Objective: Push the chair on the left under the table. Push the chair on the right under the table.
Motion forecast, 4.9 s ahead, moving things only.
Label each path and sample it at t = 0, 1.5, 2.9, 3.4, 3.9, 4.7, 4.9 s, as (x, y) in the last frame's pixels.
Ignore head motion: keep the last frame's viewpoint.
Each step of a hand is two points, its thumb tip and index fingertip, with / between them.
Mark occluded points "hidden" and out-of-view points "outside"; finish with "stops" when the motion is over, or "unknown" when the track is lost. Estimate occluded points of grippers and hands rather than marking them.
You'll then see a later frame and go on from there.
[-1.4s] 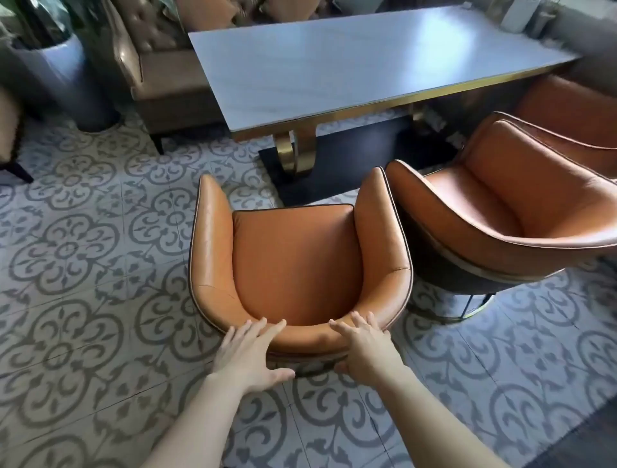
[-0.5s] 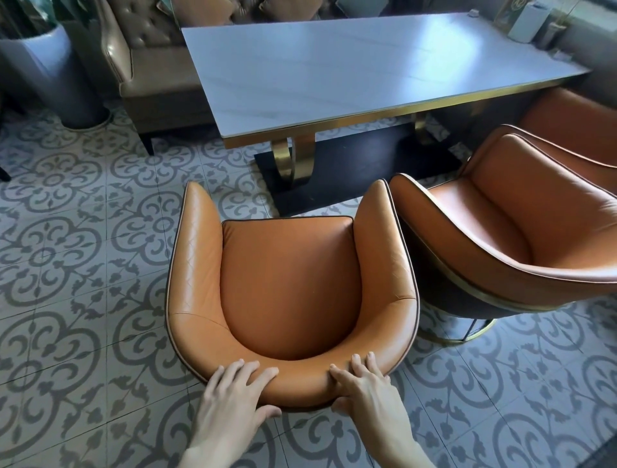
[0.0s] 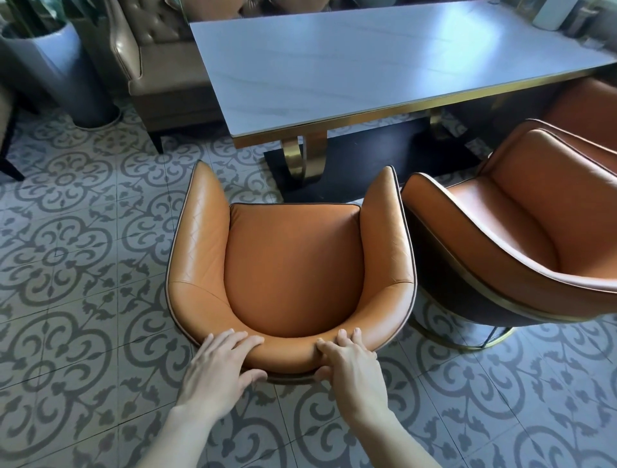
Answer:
orange leather armchair: (293, 270) (272, 203) (308, 210) stops
left hand: (268, 370)/(263, 335) (263, 252)/(256, 230) outside/(606, 163) outside outside outside outside
right hand: (319, 364)/(319, 342) (287, 256)/(301, 225) outside outside outside outside outside

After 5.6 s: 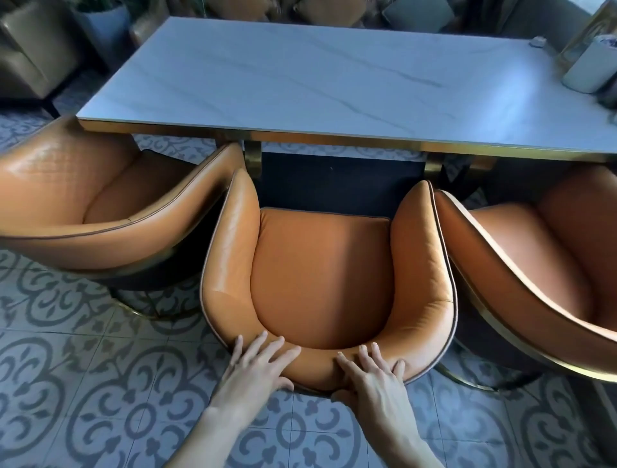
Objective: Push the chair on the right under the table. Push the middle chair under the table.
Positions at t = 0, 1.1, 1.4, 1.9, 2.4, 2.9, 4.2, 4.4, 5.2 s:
orange leather armchair: (323, 282) (325, 229) (351, 200) (315, 225) stops
orange leather armchair: (545, 265) (545, 265) (545, 265) (545, 265) (545, 265) (545, 265) (591, 269) (595, 269) (571, 227)
left hand: (288, 399)/(295, 358) (303, 263)/(305, 241) (336, 243)/(332, 215) (360, 275)/(344, 251) outside/(557, 260) outside outside outside (615, 284)/outside
right hand: (338, 419)/(342, 372) (333, 271)/(339, 247) (367, 263)/(378, 228) (398, 293)/(419, 255) outside outside outside outside outside

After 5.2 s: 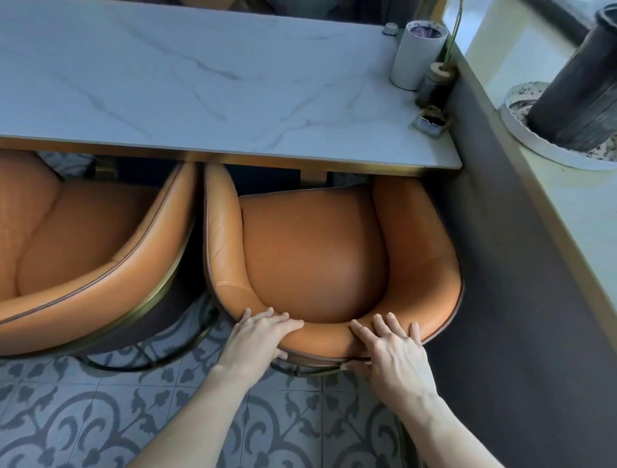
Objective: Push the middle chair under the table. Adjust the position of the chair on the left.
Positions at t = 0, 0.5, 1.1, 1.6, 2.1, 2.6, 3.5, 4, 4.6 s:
orange leather armchair: (318, 259) (317, 257) (325, 256) (318, 269) (310, 259) (311, 256) (307, 253) stops
left hand: (279, 349)/(303, 313) (296, 352)/(305, 313) (335, 361)/(326, 316) (298, 382)/(301, 331) (273, 355)/(283, 308) (277, 347)/(282, 305) (253, 398)/(242, 318) outside/(51, 327) outside
right hand: (349, 372)/(361, 330) (339, 368)/(355, 327) (388, 368)/(394, 318) (358, 395)/(376, 338) (334, 375)/(352, 318) (334, 368)/(351, 311) (307, 421)/(354, 344) outside/(250, 345) outside/(13, 300)

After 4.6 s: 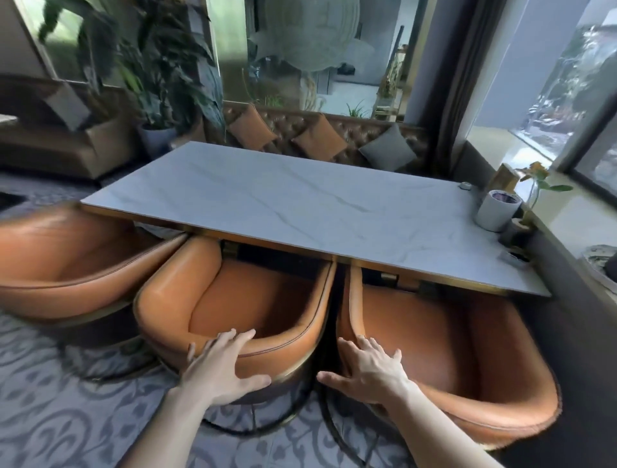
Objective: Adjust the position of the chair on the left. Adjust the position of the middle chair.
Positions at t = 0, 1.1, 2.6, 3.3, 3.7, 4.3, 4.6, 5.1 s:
left hand: (271, 375)/(253, 325) (165, 343)/(182, 316) (183, 336)/(197, 315) (161, 305)/(166, 287) (83, 300)/(101, 271) outside outside outside
right hand: (318, 375)/(341, 336) (200, 362)/(216, 331) (217, 345)/(230, 325) (178, 314)/(218, 306) (116, 298)/(174, 289) outside/(12, 264) outside outside

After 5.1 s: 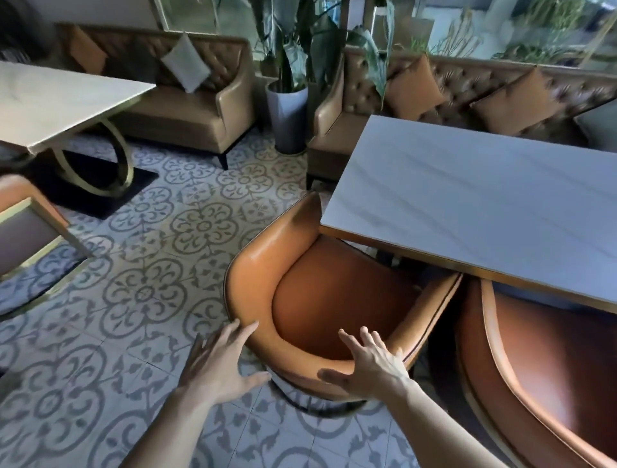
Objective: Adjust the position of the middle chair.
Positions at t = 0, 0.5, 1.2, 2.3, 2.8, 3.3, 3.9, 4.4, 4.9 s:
orange leather armchair: (333, 301) (333, 301) (324, 301) (339, 314) (343, 319) (345, 319) (344, 312) (345, 310) (342, 314)
left hand: (272, 372)/(255, 317) (249, 334)/(264, 293) (249, 346)/(268, 321) (304, 386)/(312, 351) (323, 402)/(328, 363) (320, 398)/(327, 367) (311, 384)/(320, 354) (314, 377)/(321, 349) (309, 384)/(318, 355)
right hand: (319, 373)/(342, 327) (272, 360)/(307, 327) (271, 375)/(292, 344) (336, 392)/(343, 362) (356, 411)/(359, 376) (353, 424)/(361, 383) (344, 398)/(352, 362) stops

